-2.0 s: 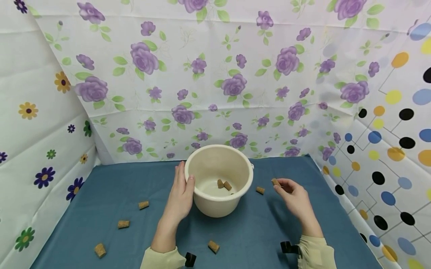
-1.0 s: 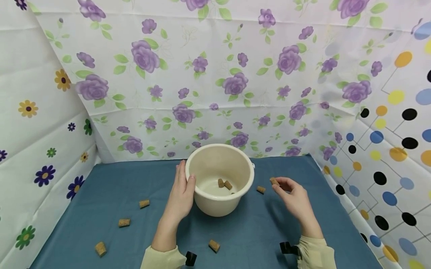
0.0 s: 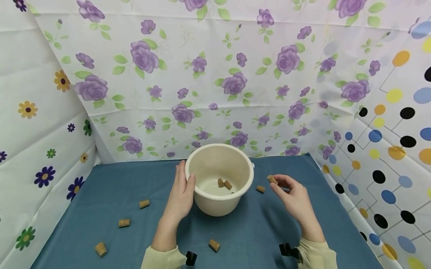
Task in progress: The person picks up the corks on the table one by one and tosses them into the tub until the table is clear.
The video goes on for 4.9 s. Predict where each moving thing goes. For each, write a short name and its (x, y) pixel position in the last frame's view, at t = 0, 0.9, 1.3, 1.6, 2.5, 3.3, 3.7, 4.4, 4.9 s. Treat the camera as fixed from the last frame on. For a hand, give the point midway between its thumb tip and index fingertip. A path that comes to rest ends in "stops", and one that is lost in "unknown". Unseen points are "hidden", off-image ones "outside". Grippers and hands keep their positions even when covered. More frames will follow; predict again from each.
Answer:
brown cork: (272, 179) (266, 175) (258, 175) (255, 174) (233, 172) (229, 173) (227, 174) hidden hidden
right hand: (267, 178) (261, 175) (253, 174) (250, 172) (229, 170) (225, 171) stops

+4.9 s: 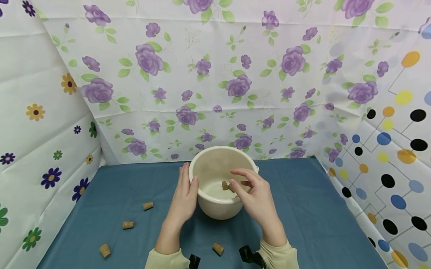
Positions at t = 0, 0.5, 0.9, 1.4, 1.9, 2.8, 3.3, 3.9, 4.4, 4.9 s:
right hand: (227, 175) (230, 174) (235, 173) (241, 171) (245, 171) (253, 171) (261, 171) (263, 172) (264, 174) (263, 179)

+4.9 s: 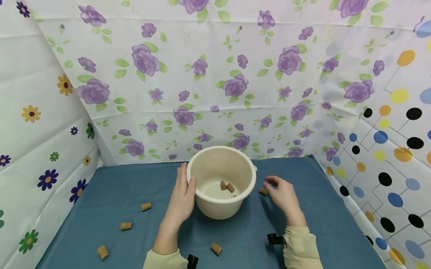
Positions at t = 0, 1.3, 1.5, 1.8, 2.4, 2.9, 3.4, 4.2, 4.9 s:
brown cork: (263, 191) (262, 191) (263, 191) (263, 191) (263, 191) (262, 189) (269, 174) (266, 167) (254, 171)
right hand: (261, 179) (260, 189) (260, 190) (260, 190) (260, 190) (260, 188) (265, 171) (261, 165) (249, 168)

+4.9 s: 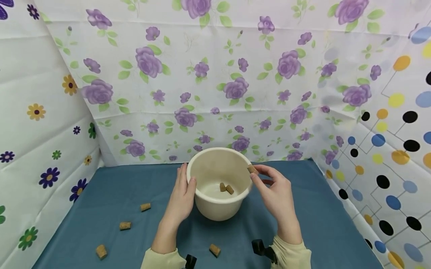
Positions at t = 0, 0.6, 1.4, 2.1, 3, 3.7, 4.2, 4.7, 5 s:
brown cork: (253, 170) (246, 173) (243, 175) (241, 176) (234, 178) (226, 181) hidden hidden hidden
right hand: (248, 169) (242, 171) (239, 173) (236, 174) (230, 177) (222, 180) stops

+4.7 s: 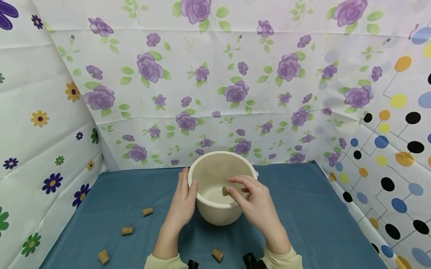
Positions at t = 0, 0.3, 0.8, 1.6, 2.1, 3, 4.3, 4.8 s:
right hand: (225, 184) (225, 183) (225, 184) (225, 185) (221, 201) (209, 237) (210, 245) (209, 246)

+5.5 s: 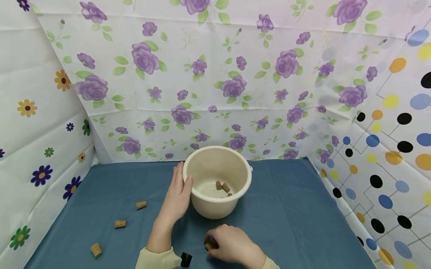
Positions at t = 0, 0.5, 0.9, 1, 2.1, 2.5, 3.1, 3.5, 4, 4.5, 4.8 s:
brown cork: (209, 247) (209, 247) (209, 249) (208, 250) (211, 247) (212, 246) (215, 242) (217, 239) (220, 234) (223, 228) (224, 227)
right hand: (204, 247) (205, 247) (208, 248) (208, 249) (211, 248) (212, 246) (215, 242) (216, 239) (217, 235) (220, 231) (221, 230)

